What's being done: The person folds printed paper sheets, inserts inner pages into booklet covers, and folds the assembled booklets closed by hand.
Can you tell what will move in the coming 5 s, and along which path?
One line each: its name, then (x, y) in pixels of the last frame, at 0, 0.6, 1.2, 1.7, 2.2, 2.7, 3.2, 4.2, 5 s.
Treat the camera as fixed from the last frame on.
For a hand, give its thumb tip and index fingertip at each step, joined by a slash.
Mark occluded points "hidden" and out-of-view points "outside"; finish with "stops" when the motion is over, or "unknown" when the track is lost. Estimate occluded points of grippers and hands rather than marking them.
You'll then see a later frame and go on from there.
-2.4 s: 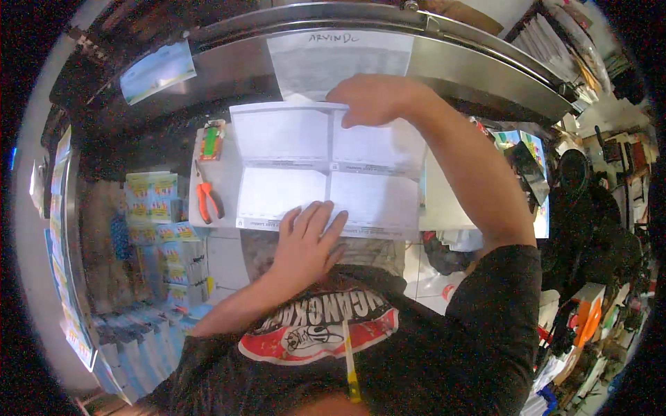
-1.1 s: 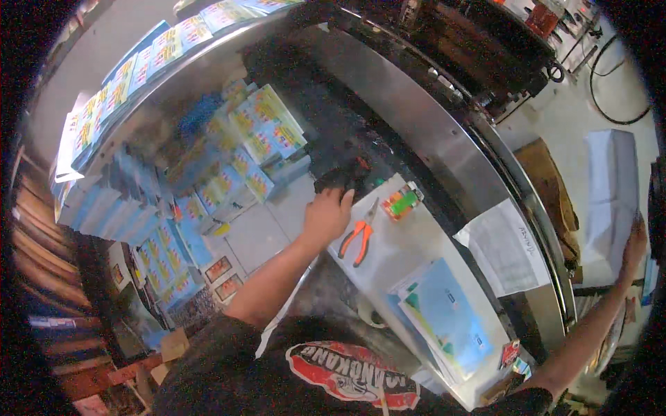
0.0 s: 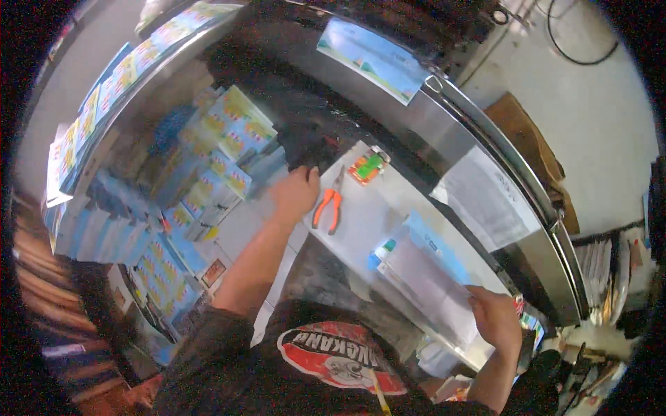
blue-covered booklet: (429, 279) (501, 154) (373, 67) (373, 67) (373, 67) hidden hidden hidden hidden
blue-covered booklet: hidden (435, 275) (430, 272) (573, 168) (367, 60) stops
blue-covered booklet: hidden hidden hidden hidden (423, 268) (435, 273) (479, 250) (489, 248) (362, 60)
left hand: (315, 170)/(306, 175) (311, 171)/(306, 173) (324, 166)/(323, 157) (452, 259)/(483, 220) (319, 167)/(307, 161) (321, 167)/(308, 160) (323, 173)/(311, 166) (438, 282)/(449, 270) (300, 147)/(291, 143)
right hand: (475, 301)/(470, 289) (512, 188)/(511, 171) (449, 311)/(452, 290) (596, 217)/(603, 200) (443, 286)/(457, 260) (471, 291)/(474, 278) (525, 261)/(527, 248) (571, 251)/(566, 220) (478, 210)/(482, 187)

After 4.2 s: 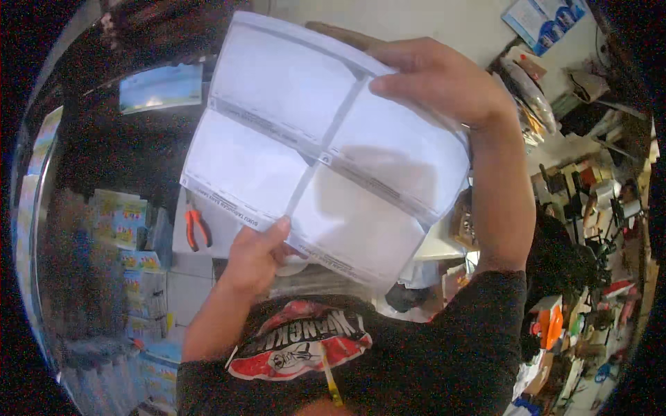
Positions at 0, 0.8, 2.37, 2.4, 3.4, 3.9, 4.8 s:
blue-covered booklet: (323, 156) (157, 96) (157, 96) (157, 96) hidden hidden hidden
blue-covered booklet: hidden hidden (315, 218) (315, 218) outside (159, 89) (159, 89)
left hand: (284, 219)/(297, 202) (155, 198)/(150, 200) (178, 203)/(180, 207) (176, 205)/(178, 209) (181, 200)/(184, 203) (181, 204)/(183, 207) (189, 175)/(183, 170)
right hand: (379, 91)/(361, 73) (315, 135)/(305, 114) (338, 147)/(327, 129) (337, 172)/(329, 150) (390, 33)/(384, 4) (337, 238)/(335, 194) (335, 268)/(339, 238)

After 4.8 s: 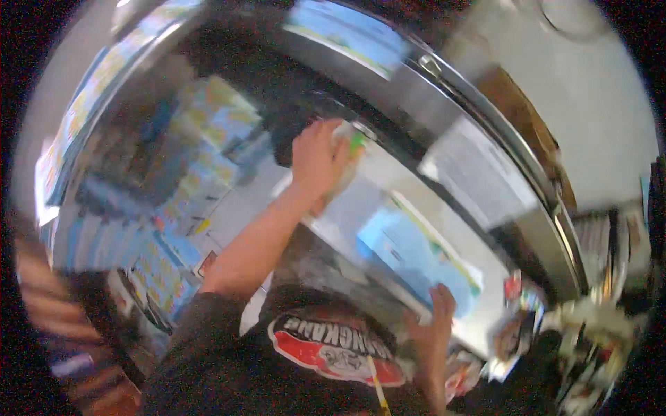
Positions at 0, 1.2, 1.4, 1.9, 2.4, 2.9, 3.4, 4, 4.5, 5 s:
stack of blue folded booklets: (418, 255) (407, 278) (406, 280) (501, 265) (415, 265) (432, 268) (438, 303) (431, 245) (424, 246) (431, 244)
left hand: (343, 138)/(338, 128) (444, 261)/(423, 250) (437, 252)/(419, 242) (392, 182)/(395, 182) (384, 217)/(365, 185) (420, 215)/(410, 189) (436, 253)/(431, 224) (367, 237)/(378, 168) (362, 249)/(366, 204) (382, 230)/(380, 201)
right hand: (410, 309)/(435, 290) (413, 303)/(407, 290) (419, 306)/(412, 295) (512, 284)/(528, 254) (454, 275)/(496, 255) (458, 306)/(471, 308) (437, 348)/(449, 338) (449, 296)/(498, 270) (442, 307)/(487, 278) (456, 293)/(482, 278)

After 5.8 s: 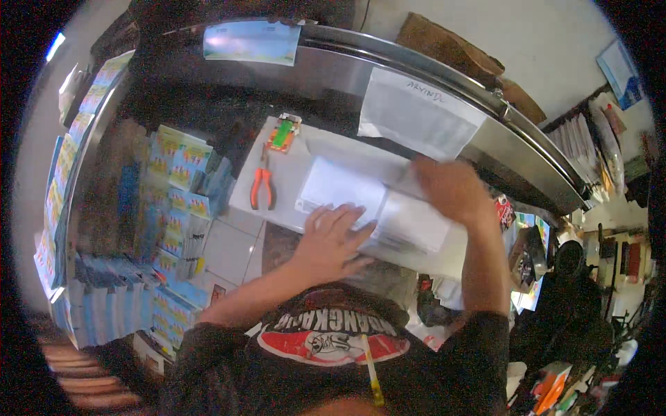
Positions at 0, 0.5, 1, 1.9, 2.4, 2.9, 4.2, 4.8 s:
blue-covered booklet: (380, 198) (388, 178) (258, 39) (258, 39) (258, 39) (258, 39) hidden hidden
blue-covered booklet: hidden hidden (375, 201) (388, 174) (415, 27) (413, 74) (413, 74) hidden
blue-covered booklet: hidden hidden hidden hidden hidden (373, 204) (264, 40) (264, 40)
blue-covered booklet: hidden hidden hidden hidden hidden hidden (376, 196) (385, 177)
left hand: (366, 259)/(371, 225) (362, 251)/(367, 224) (347, 252)/(348, 226) (361, 247)/(365, 222) (424, 372)/(453, 268) (319, 230)/(298, 198) (354, 248)/(367, 227) (365, 261)/(378, 229)
right hand: (419, 182)/(418, 172) (428, 145)/(416, 130) (408, 125)/(407, 112) (418, 138)/(413, 128) (454, 54)/(448, 36) (381, 250)/(380, 207) (387, 229)/(393, 187) (421, 151)/(417, 133)

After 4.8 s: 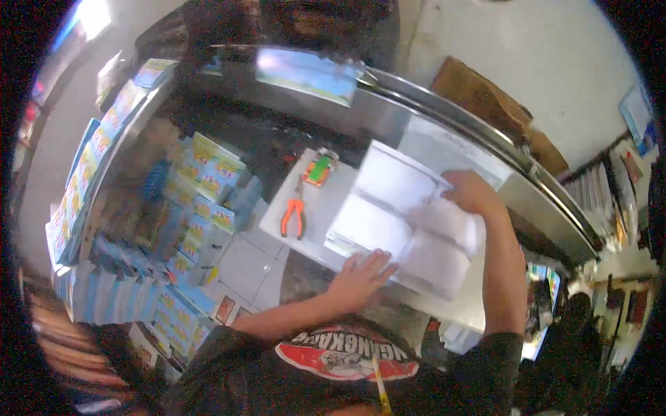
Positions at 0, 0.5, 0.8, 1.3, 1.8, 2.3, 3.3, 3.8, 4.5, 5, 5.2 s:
blue-covered booklet: (406, 218) (411, 218) (411, 219) (387, 266) (377, 281) (413, 239) (375, 246) (387, 235) (373, 234) (376, 240) (384, 234)
left hand: (378, 295)/(394, 267) (377, 286)/(388, 260) (379, 286)/(389, 260) (382, 280)/(386, 254) (371, 251)/(381, 237) (359, 276)/(355, 248) (337, 242)/(338, 224) (344, 248)/(337, 230) (321, 231)/(321, 209) (335, 237)/(331, 208) (332, 235)/(327, 207)
right hand: (442, 195)/(440, 177) (439, 188)/(436, 169) (440, 196)/(435, 178) (385, 323)/(376, 303) (376, 330)/(368, 316) (473, 208)/(469, 190) (387, 277)/(395, 236) (430, 272)/(431, 248) (441, 283)/(426, 272) (438, 296)/(423, 284) (444, 289)/(431, 277)

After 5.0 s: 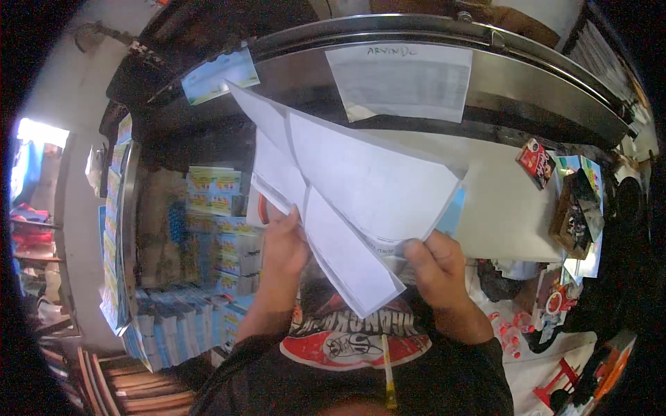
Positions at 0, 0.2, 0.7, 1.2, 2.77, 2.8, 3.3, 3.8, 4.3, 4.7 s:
blue-covered booklet: (331, 198) (339, 188) (342, 184) (338, 179) (334, 197) (331, 198) (339, 196) (357, 182) (342, 198) (357, 190)
left hand: (295, 209)/(288, 181) (291, 208)/(284, 181) (303, 211)/(300, 194) (319, 225)/(308, 196) (321, 231)/(324, 256) (321, 228)/(325, 254) (348, 183)/(358, 198) (340, 225)/(350, 228) (382, 234)/(365, 175) (385, 236)/(375, 200)
right hand: (405, 245)/(386, 233) (415, 233)/(402, 221) (378, 254)/(388, 196) (378, 263)/(376, 204) (403, 187)/(402, 171) (398, 190)/(395, 174) (393, 203)/(402, 183) (415, 149)/(417, 136) (394, 192)/(397, 149) (422, 144)/(409, 125)

